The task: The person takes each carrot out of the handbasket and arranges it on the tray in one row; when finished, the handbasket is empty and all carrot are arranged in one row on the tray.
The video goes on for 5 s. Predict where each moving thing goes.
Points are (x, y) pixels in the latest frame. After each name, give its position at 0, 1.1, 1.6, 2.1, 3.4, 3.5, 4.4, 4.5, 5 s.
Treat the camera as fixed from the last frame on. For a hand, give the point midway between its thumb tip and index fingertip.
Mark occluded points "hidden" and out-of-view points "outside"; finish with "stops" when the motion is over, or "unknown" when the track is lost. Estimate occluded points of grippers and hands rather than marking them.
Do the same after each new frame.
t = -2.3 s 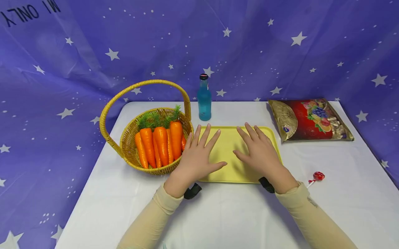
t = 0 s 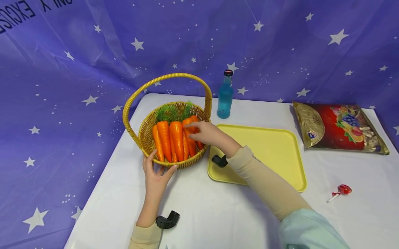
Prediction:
orange carrot: (190, 136) (183, 129) (202, 137) (226, 152) (218, 153) (218, 153) (222, 154) stops
right hand: (184, 131) (176, 126) (195, 136) (221, 147) (212, 147) (214, 146) (178, 131) (176, 132) (168, 139)

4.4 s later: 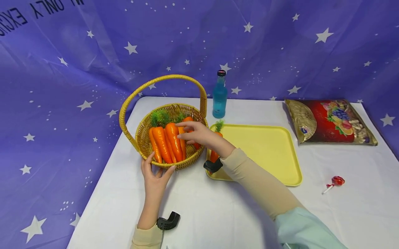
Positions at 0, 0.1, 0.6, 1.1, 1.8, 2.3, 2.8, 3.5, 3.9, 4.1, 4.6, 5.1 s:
orange carrot: (174, 140) (174, 140) (170, 141) (169, 141) (171, 133) (195, 141) (228, 147) (226, 151) stops
right hand: (174, 131) (172, 133) (165, 140) (162, 145) (165, 133) (191, 145) (224, 146) (221, 151) (218, 152) (218, 153) (204, 139) (166, 140)

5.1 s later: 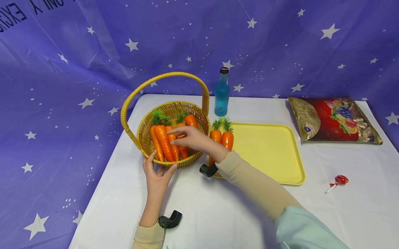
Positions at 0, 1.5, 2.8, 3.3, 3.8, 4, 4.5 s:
orange carrot: (163, 142) (158, 135) (243, 146) (240, 151) stops
right hand: (167, 138) (155, 143) (239, 146) (235, 153) (233, 153) (236, 149) (208, 129)

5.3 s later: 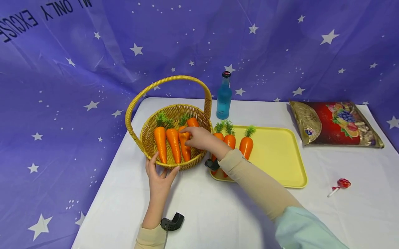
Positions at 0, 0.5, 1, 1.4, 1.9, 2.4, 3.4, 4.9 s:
light orange carrot: (185, 142) (183, 142) (182, 139) (180, 133) (180, 128) (215, 137) (256, 156) (255, 152)
right hand: (180, 138) (177, 140) (175, 136) (173, 131) (177, 126) (215, 138) (251, 154) (189, 136)

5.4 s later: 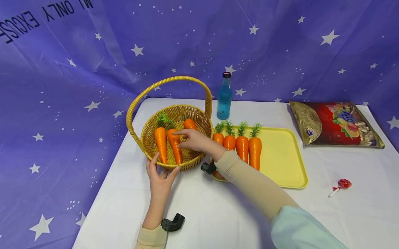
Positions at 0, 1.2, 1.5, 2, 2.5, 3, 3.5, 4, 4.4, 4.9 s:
orange carrot: (175, 145) (171, 141) (171, 135) (190, 135) (233, 147) (269, 153) (268, 157) stops
right hand: (173, 141) (164, 140) (166, 133) (185, 137) (231, 150) (266, 153) (265, 155) (264, 156) (264, 156) (268, 148)

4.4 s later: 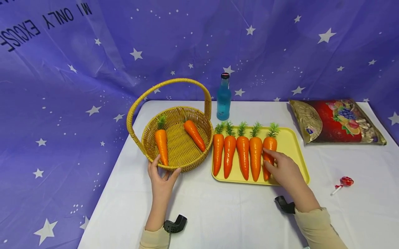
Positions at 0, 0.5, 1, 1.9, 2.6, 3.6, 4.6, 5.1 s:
dark orange carrot: (195, 134) (195, 134) (195, 134) (195, 134) (190, 133) (192, 128) (254, 144) (283, 147)
right hand: (265, 156) (268, 147) (266, 153) (191, 132) (183, 136) (186, 130) (251, 142) (280, 147)

